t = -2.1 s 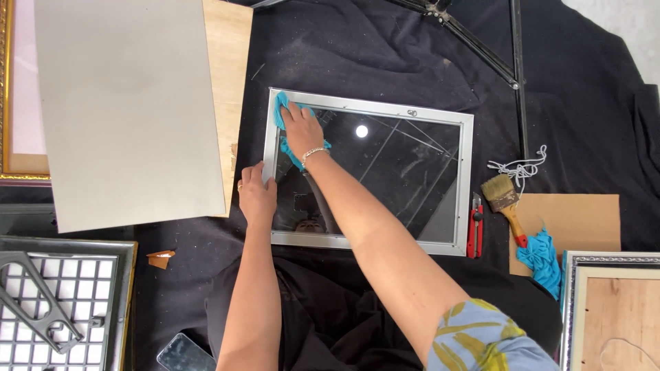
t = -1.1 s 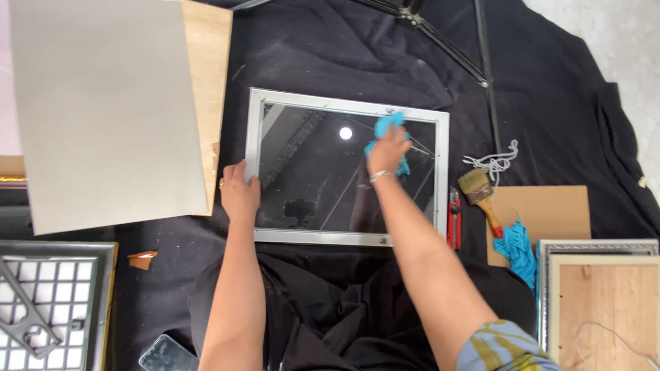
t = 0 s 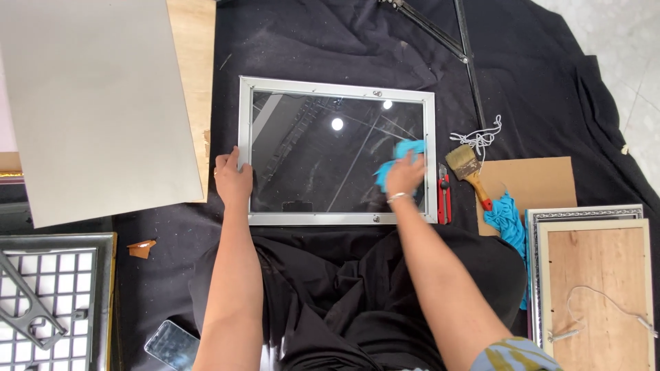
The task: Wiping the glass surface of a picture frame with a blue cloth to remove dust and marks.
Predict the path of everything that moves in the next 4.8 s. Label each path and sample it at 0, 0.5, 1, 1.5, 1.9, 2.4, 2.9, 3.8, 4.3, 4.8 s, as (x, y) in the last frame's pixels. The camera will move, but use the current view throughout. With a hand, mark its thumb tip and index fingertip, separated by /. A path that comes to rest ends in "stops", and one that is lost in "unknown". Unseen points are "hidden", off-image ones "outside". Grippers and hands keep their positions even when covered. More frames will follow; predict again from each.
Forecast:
small blue wiping cloth: (399, 162) (258, 179) (412, 176) (272, 176) (300, 177) (272, 192) (419, 194) (274, 192) (406, 170) (268, 161)
right hand: (398, 162)/(409, 149) (264, 184)/(253, 171) (416, 183)/(420, 162) (272, 185)/(263, 175) (300, 177)/(302, 181) (277, 194)/(278, 197) (415, 189)/(419, 194) (279, 193)/(282, 195) (409, 164)/(413, 158) (263, 166)/(260, 163)

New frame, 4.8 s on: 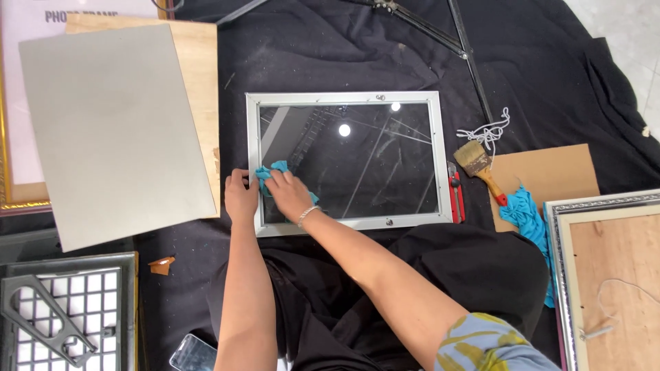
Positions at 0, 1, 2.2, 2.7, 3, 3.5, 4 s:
small blue wiping cloth: (276, 179) (291, 169) (265, 135) (373, 136) (396, 132) (276, 167) (409, 172)
right hand: (272, 185)/(269, 182) (273, 177)/(267, 169) (256, 129)/(255, 116) (381, 134)/(378, 121) (399, 125)/(404, 115) (278, 165)/(270, 154) (411, 168)/(419, 155)

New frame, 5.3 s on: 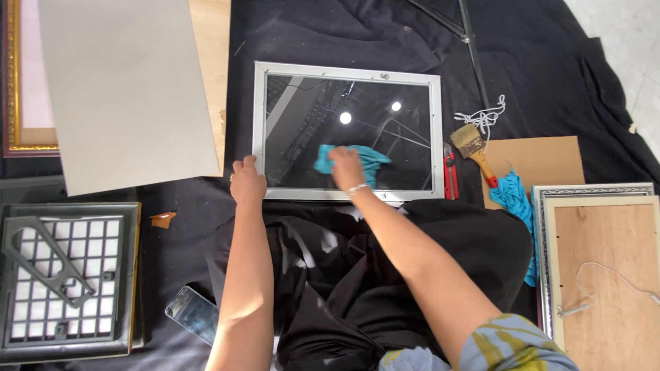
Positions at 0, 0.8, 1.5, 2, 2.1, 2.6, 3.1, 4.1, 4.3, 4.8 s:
small blue wiping cloth: (353, 162) (381, 172) (413, 194) (403, 164) (396, 154) (317, 155) (401, 158) (389, 158) (414, 167) (307, 131)
left hand: (259, 178)/(254, 160) (262, 196)/(253, 171) (347, 209)/(349, 200) (400, 176)/(404, 165) (415, 177)/(409, 158) (306, 172)/(302, 157) (405, 172)/(408, 169) (390, 173)/(392, 165) (402, 178)/(410, 174) (304, 151)/(304, 140)
right hand: (337, 169)/(329, 160) (387, 186)/(378, 181) (430, 172)/(424, 162) (441, 149)/(437, 143) (434, 151)/(433, 147) (435, 155)/(446, 145) (436, 161)/(446, 148) (435, 164)/(447, 150) (434, 166)/(444, 153) (424, 161)/(431, 145)

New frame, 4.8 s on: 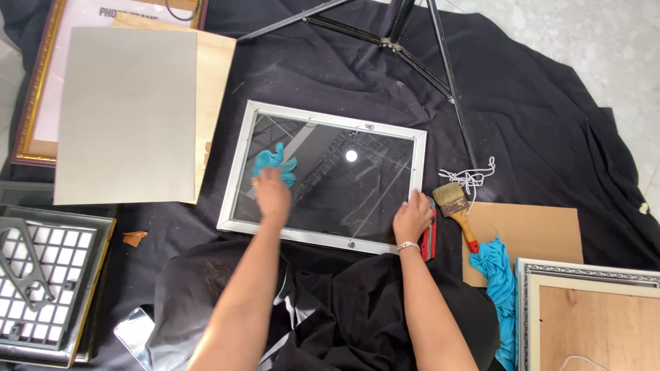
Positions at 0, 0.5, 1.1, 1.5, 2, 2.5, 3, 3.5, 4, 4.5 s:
small blue wiping cloth: (274, 165) (382, 190) (314, 151) (392, 170) (265, 131) (261, 129) (319, 132) (402, 154) (261, 160) (377, 189)
left hand: (278, 183)/(279, 173) (370, 198)/(378, 194) (313, 174)/(314, 157) (385, 181)/(397, 174) (264, 139)/(260, 125) (258, 138)/(258, 121) (322, 147)/(319, 134) (406, 170)/(418, 154) (252, 169)/(254, 150) (383, 206)/(387, 184)

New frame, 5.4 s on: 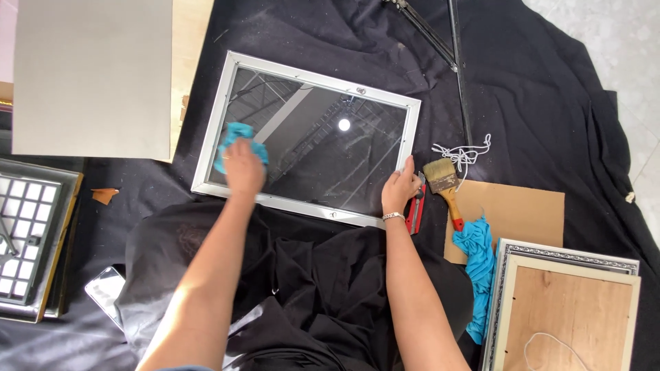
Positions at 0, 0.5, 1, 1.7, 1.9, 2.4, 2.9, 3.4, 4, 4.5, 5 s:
small blue wiping cloth: (241, 145) (374, 185) (237, 154) (377, 191) (369, 194) (232, 162) (374, 180) (278, 138) (361, 146) (320, 127) (292, 114)
left hand: (256, 156)/(250, 142) (382, 200)/(389, 191) (230, 173)/(232, 160) (379, 205)/(385, 204) (366, 203)/(373, 202) (221, 174)/(227, 163) (370, 194)/(381, 191) (263, 151)/(273, 142) (357, 160)/(364, 150) (312, 142)/(325, 128) (296, 130)/(297, 112)

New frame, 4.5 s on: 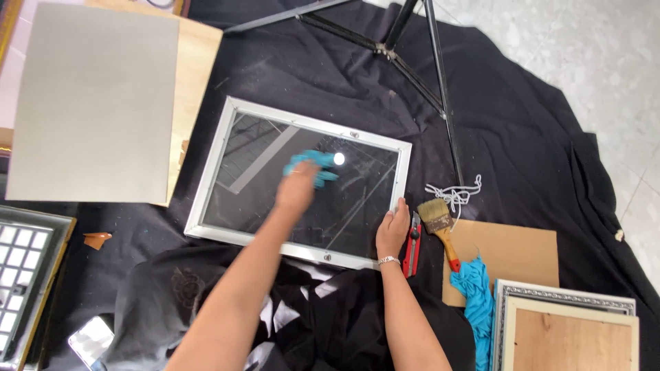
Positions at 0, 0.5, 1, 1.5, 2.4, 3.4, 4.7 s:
small blue wiping cloth: (311, 167) (284, 154) (346, 163) (245, 126) (377, 171) (372, 217) (361, 230)
left hand: (304, 182)/(317, 168) (289, 169)/(289, 152) (342, 174)/(348, 164) (242, 133)/(243, 119) (379, 180)/(387, 166) (374, 236)/(384, 226) (354, 237)/(360, 238)

